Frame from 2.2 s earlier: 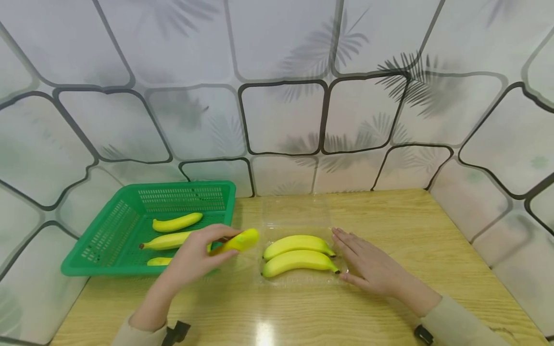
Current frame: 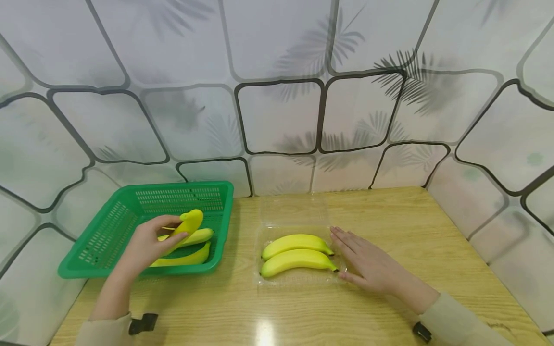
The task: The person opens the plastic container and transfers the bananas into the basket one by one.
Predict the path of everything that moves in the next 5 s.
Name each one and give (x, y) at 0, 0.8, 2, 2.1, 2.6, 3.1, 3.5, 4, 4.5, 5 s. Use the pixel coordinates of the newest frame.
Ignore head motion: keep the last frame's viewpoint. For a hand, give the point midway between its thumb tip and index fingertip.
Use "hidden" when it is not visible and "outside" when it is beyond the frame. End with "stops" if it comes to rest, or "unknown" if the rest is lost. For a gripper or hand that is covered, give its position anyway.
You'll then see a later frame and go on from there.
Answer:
yellow banana: (183, 229) (179, 236) (175, 249) stops
left hand: (187, 229) (181, 235) (184, 237) (184, 237) (185, 235) (190, 232) (197, 231) (206, 229) (220, 231) (236, 232)

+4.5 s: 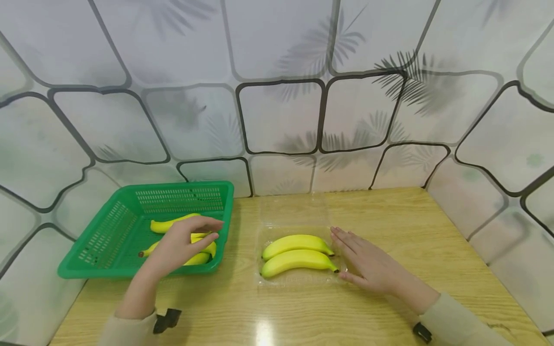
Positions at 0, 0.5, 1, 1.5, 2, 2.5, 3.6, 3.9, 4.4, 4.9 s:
left hand: (221, 231) (237, 232) (253, 236) (265, 238) (274, 243) (284, 247) (288, 250) (290, 249) (294, 250) (296, 255)

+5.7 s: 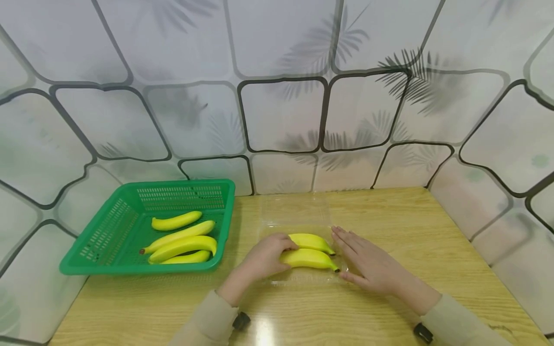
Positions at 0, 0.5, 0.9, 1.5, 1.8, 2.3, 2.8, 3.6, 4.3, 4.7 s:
yellow banana: (299, 258) (299, 257) (299, 260) (298, 260) (297, 261) (297, 262) (297, 261) (291, 253) (281, 244) (269, 237)
left hand: (294, 258) (292, 259) (292, 260) (291, 261) (290, 262) (290, 262) (290, 260) (286, 251) (277, 243) (266, 237)

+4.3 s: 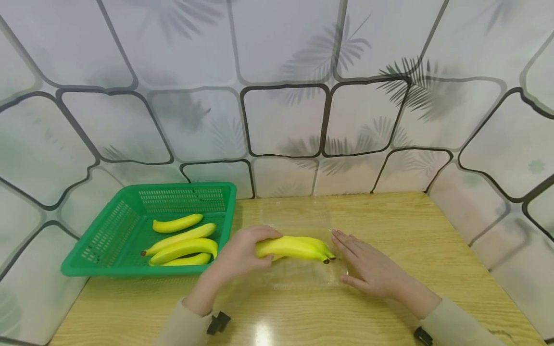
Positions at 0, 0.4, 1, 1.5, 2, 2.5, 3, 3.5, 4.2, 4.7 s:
yellow banana: (282, 247) (271, 240) (256, 241) (241, 240) (223, 236) (206, 235) (194, 233) (181, 233) (180, 239) (177, 241)
left hand: (277, 246) (267, 241) (251, 237) (235, 237) (216, 237) (198, 234) (185, 234) (176, 233) (174, 237) (173, 237)

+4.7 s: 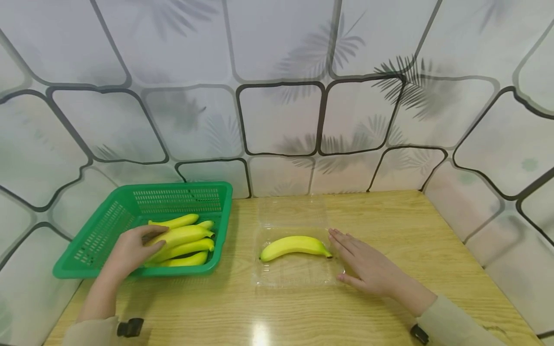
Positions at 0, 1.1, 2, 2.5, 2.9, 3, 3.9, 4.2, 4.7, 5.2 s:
left hand: (168, 237) (174, 226) (206, 222) (224, 223) (236, 225) (239, 225) (265, 235) (270, 237) (280, 239) (285, 238)

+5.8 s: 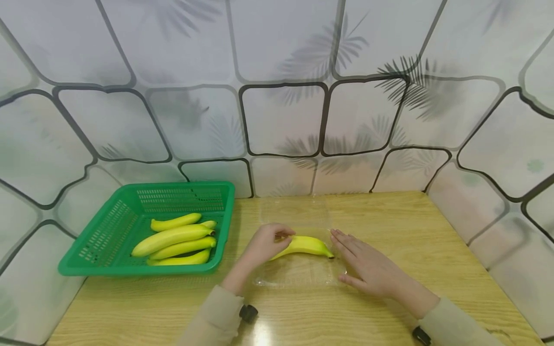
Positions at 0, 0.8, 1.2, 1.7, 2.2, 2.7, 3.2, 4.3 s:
left hand: (293, 237) (292, 241) (293, 244) (291, 247) (291, 250) (292, 247) (292, 244) (287, 237)

